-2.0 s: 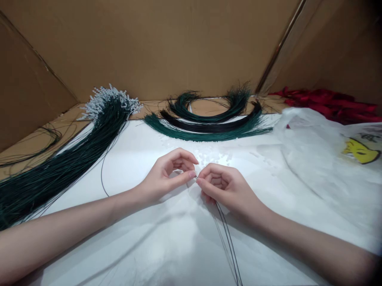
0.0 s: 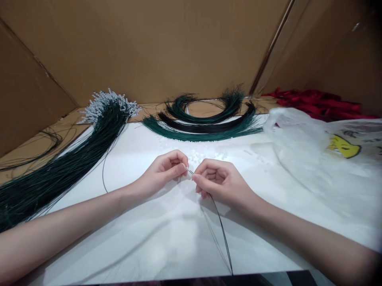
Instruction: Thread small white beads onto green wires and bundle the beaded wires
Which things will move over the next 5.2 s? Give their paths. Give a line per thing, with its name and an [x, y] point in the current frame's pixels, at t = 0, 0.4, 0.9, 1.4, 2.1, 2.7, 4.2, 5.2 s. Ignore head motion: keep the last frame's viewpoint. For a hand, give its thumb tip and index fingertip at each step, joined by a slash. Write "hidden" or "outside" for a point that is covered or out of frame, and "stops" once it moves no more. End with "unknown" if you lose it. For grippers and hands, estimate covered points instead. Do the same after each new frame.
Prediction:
left hand: [189, 163]/[187, 167] [189, 165]/[187, 169] [190, 166]/[188, 170] [189, 167]/[187, 170] [191, 167]/[188, 171] [192, 168]/[189, 173] [193, 169]/[188, 175] [186, 162]/[185, 164]

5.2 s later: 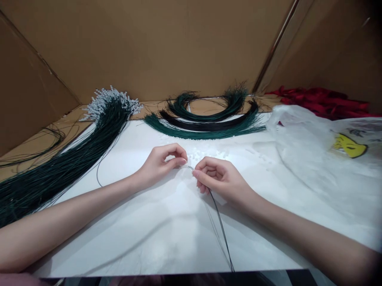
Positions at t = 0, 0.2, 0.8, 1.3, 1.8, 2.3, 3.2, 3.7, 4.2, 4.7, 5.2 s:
small white bead: [186, 162] [189, 168] [188, 168] [188, 169] [190, 170] stops
left hand: [187, 160]/[186, 162] [191, 168]/[188, 163] [189, 169]/[185, 160] [189, 171]/[187, 160] [190, 170]/[189, 168] [190, 171]/[189, 166] [191, 174]/[189, 166] [192, 175]/[190, 167] [192, 174]/[189, 171] [193, 177]/[192, 171] [192, 175]/[191, 169]

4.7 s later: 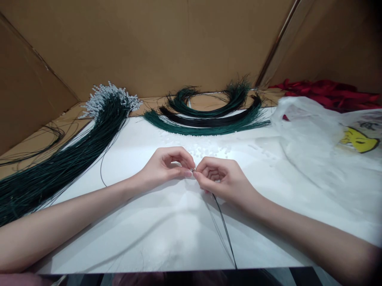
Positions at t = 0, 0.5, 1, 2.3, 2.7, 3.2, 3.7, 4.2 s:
small bunch of thin green wires: [221, 213] [222, 212] [221, 212] [221, 213] [222, 213] [221, 213] [218, 209] [217, 203]
left hand: [194, 174]/[193, 168] [193, 172]/[192, 166] [194, 173]/[192, 166] [195, 174]/[193, 168] [192, 165]/[193, 160] [193, 164]/[194, 158] [192, 163]/[192, 155] [185, 148]/[188, 150]
right hand: [195, 176]/[198, 181] [196, 175]/[199, 180] [196, 175]/[198, 180] [196, 176]/[198, 181] [193, 172]/[198, 176] [192, 173]/[195, 169] [192, 168]/[198, 171] [194, 171]/[198, 176]

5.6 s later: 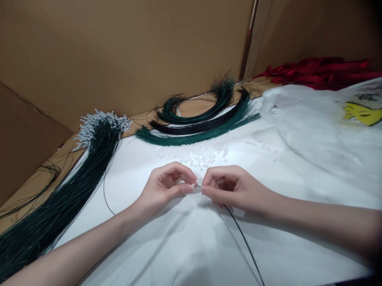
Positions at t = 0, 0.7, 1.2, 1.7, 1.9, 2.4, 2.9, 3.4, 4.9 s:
left hand: [197, 187]/[193, 181] [199, 192]/[197, 183] [199, 191]/[197, 183] [199, 193]/[196, 185] [200, 194]/[198, 186] [201, 194]/[199, 187] [201, 193]/[200, 186] [200, 194]/[201, 188] [197, 186]/[198, 178]
right hand: [202, 194]/[210, 199] [199, 198]/[212, 202] [202, 198]/[213, 202] [204, 198]/[215, 203] [204, 198]/[215, 203] [203, 198]/[213, 204] [205, 198]/[214, 205] [206, 197]/[214, 204] [198, 187]/[205, 191]

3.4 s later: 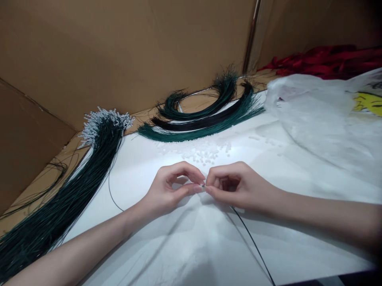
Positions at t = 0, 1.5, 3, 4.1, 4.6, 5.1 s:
small white bead: hidden hidden [198, 165] hidden [199, 180] [201, 181]
left hand: [202, 188]/[203, 183] [199, 181]/[200, 173] [198, 163]/[198, 166] unknown
right hand: [208, 191]/[216, 198] [200, 182]/[207, 186] [206, 191]/[215, 197] [207, 187]/[213, 194] [208, 189]/[215, 194] [209, 190]/[216, 195]

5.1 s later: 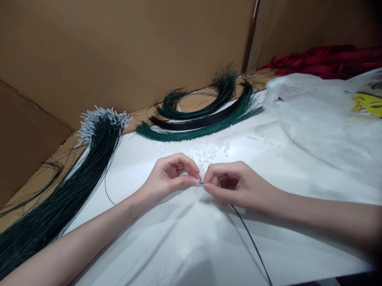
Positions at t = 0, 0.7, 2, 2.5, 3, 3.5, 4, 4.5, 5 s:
left hand: [199, 183]/[196, 174] [200, 186]/[198, 175] [202, 185]/[205, 176] [198, 181]/[204, 172] [195, 172]/[197, 164] [200, 172]/[199, 182] [202, 174]/[197, 192] stops
right hand: [206, 191]/[214, 196] [206, 191]/[214, 195] [200, 190]/[208, 177] [201, 191]/[207, 188] [201, 184]/[207, 185] [199, 188]/[206, 181] [200, 191]/[207, 184] [202, 189]/[209, 185] [202, 186]/[210, 183]

